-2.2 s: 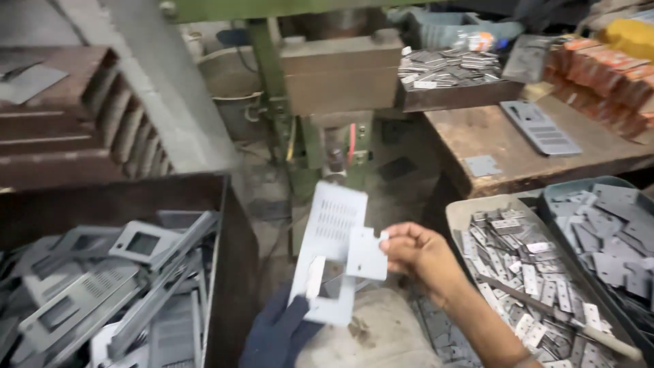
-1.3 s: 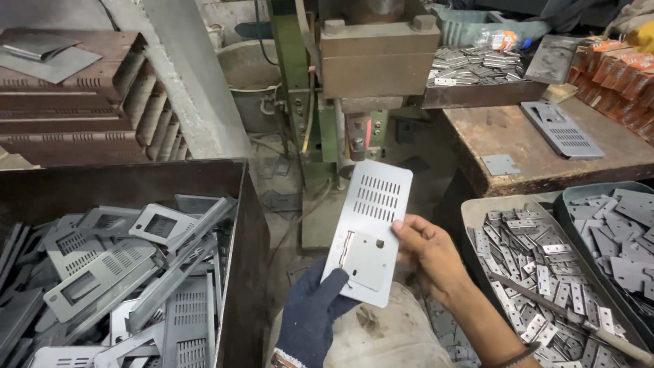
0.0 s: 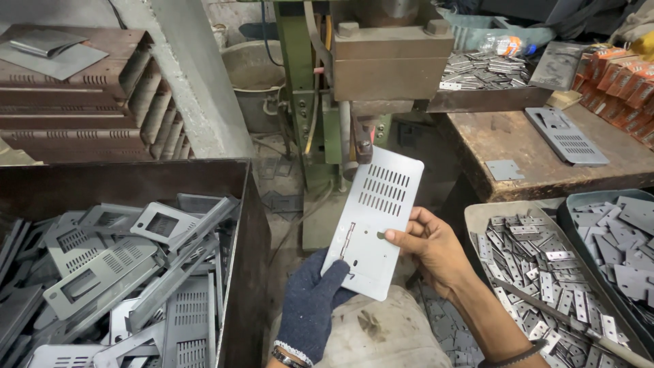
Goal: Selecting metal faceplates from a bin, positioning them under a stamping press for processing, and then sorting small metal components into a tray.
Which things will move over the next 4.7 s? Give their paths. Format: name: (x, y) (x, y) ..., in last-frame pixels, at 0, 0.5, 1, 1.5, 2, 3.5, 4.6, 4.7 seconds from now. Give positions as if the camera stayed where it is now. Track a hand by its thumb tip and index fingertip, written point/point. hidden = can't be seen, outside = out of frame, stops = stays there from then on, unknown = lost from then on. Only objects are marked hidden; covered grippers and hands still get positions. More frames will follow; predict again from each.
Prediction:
vented metal faceplate: (374, 222) (374, 221) (391, 215) (385, 149) (379, 148) (381, 143) hidden hidden
small notched cover plate: (371, 254) (371, 253) (386, 246) (385, 165) (383, 153) (383, 144) hidden hidden
left hand: (341, 263)/(347, 251) (343, 263)/(349, 251) (359, 253)/(361, 238) (362, 177)/(368, 170) (359, 163)/(358, 160) (365, 169)/(346, 144) (224, 260)/(209, 245) (218, 266)/(205, 252)
right hand: (389, 234)/(393, 217) (390, 232)/(395, 217) (411, 227)/(416, 212) (408, 144)/(412, 139) (399, 128)/(394, 120) (407, 107)/(410, 109) unknown

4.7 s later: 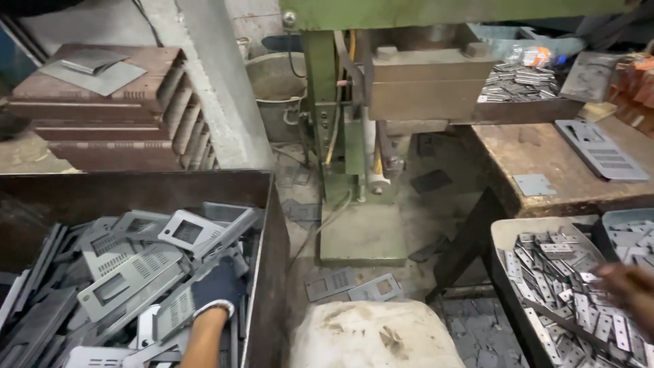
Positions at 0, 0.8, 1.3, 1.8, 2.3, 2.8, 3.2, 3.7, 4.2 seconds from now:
vented metal faceplate: (189, 296) (191, 176) (274, 204) (355, 253) (322, 241) (331, 231) (321, 223) (333, 224) (338, 225)
small metal hinge: hidden hidden (410, 249) (360, 232) (371, 226) (357, 254) (355, 237) (369, 240) (373, 238)
left hand: (240, 275)/(228, 261) (151, 226)/(164, 202) (267, 250)/(281, 232) (348, 349)/(355, 328) (338, 264)/(336, 244) (345, 265)/(348, 250) (333, 250)/(334, 239) (332, 246)/(338, 238) (336, 247)/(340, 239)
right hand: (620, 281)/(612, 276) (518, 267)/(525, 271) (411, 252)/(404, 249) (360, 237)/(362, 237) (376, 234)/(383, 229) (369, 266)/(374, 257) (395, 249)/(392, 246) (404, 250)/(404, 250) (408, 247)/(406, 247)

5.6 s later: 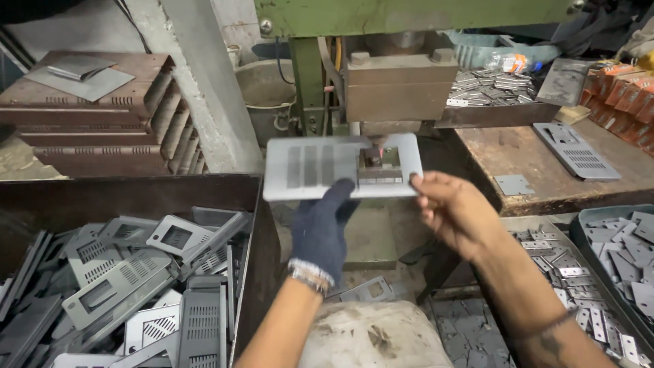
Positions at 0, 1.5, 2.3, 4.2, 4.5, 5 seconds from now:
vented metal faceplate: (342, 168) (345, 149) (349, 149) hidden (363, 219) (379, 227)
small metal hinge: (381, 179) (381, 151) (386, 150) hidden (344, 239) (356, 243)
small notched cover plate: (514, 185) (514, 185) (514, 185) (391, 226) (364, 244) (377, 253)
left hand: (343, 184)/(342, 178) (309, 162)/(309, 159) (310, 166)/(309, 163) unknown
right hand: (418, 180)/(416, 183) (417, 150)/(417, 152) (425, 152)/(425, 155) (412, 225)/(410, 210) (378, 245)/(381, 227) (399, 229)/(407, 210)

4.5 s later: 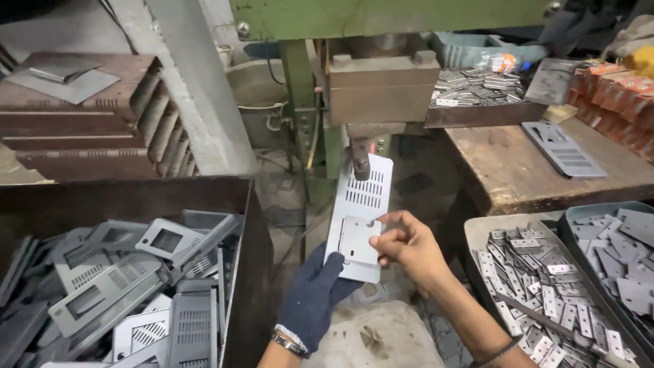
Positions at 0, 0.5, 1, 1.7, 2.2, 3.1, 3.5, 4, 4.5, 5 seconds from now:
vented metal faceplate: (360, 217) (376, 224) (375, 225) (376, 224) (380, 223) (381, 169) (382, 168) (383, 168) (382, 166) (383, 161)
small metal hinge: (340, 236) (353, 241) (351, 239) (351, 239) (356, 239) (361, 169) (362, 169) (362, 172) (362, 167) (363, 161)
small notched cover plate: (361, 241) (374, 250) (371, 250) (372, 250) (377, 250) (386, 175) (386, 174) (387, 174) (386, 168) (387, 160)
left hand: (335, 258)/(344, 243) (348, 261)/(357, 248) (344, 261)/(355, 251) (345, 261)/(356, 251) (351, 261)/(360, 251) (366, 188)/(373, 181) (367, 185)/(373, 176) (370, 203)/(354, 177) (372, 195)/(352, 169) (374, 183)/(354, 160)
right hand: (374, 242)/(377, 224) (396, 227)/(403, 207) (396, 231)/(397, 215) (397, 232)/(397, 217) (402, 232)/(403, 216) (404, 150)/(402, 150) (403, 148)/(398, 144) (404, 146)/(401, 140) (406, 140)/(405, 132) (407, 127)/(407, 129)

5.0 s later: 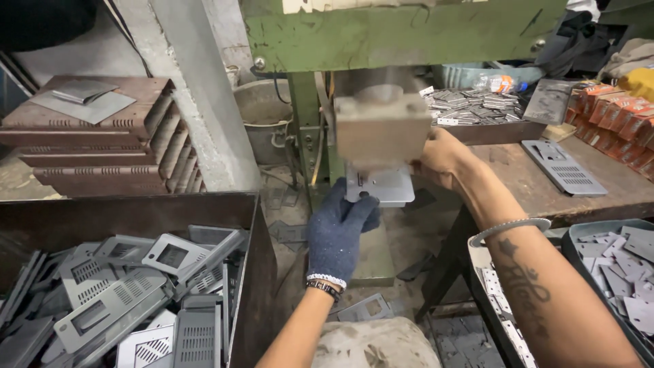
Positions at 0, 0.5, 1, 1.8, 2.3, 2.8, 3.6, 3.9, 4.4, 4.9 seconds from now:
vented metal faceplate: (379, 180) (378, 181) (393, 194) outside hidden hidden hidden hidden hidden hidden
small metal hinge: (361, 180) (361, 182) (370, 210) hidden hidden hidden hidden hidden hidden hidden
small notched cover plate: (383, 180) (383, 181) (393, 215) outside hidden hidden hidden hidden hidden hidden
left hand: (370, 202)/(352, 180) (369, 202)/(358, 185) (372, 254)/(356, 218) (377, 361)/(378, 339) unknown
right hand: (402, 148)/(402, 150) (404, 152)/(403, 155) (418, 181)/(413, 174) outside outside (645, 336)/outside outside outside outside outside

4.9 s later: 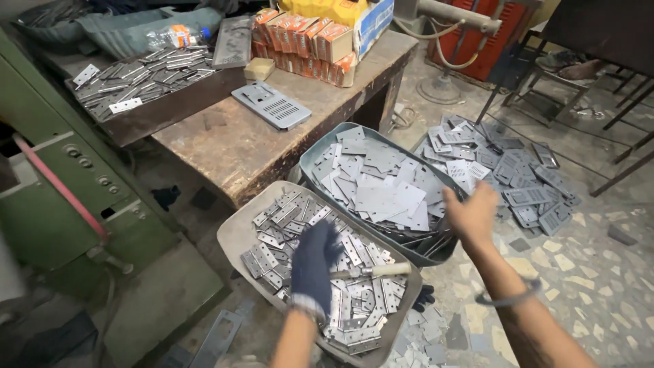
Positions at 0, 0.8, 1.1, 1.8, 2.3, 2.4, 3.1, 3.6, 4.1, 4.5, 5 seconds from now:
teal tray of metal plates: (382, 192) (390, 198) (392, 198) (427, 209) (328, 248) (330, 250) (309, 264) stops
small notched cover plate: hidden hidden hidden hidden hidden hidden (323, 249) (306, 254) (261, 248) (279, 260) (271, 257)
small notched cover plate: hidden hidden hidden hidden hidden hidden hidden hidden hidden (338, 266) (326, 246)
left hand: (319, 224)/(328, 228) (317, 178)/(304, 176) (321, 176)/(303, 168) (332, 182)/(322, 173) (230, 244)/(232, 234) (229, 237)/(224, 223) (297, 241)/(294, 223) (261, 236)/(290, 217) (232, 224)/(248, 209) (252, 236)/(271, 213) (231, 235)/(261, 221)
right hand: (445, 191)/(476, 184) (456, 238)/(448, 244) (458, 253)/(451, 252) (529, 267)/(522, 263) (428, 284)/(420, 276) (422, 283)/(417, 277) (328, 267)/(323, 240) (317, 236)/(290, 235) (327, 257)/(337, 244) (315, 211)/(314, 203) (339, 273)/(329, 214)

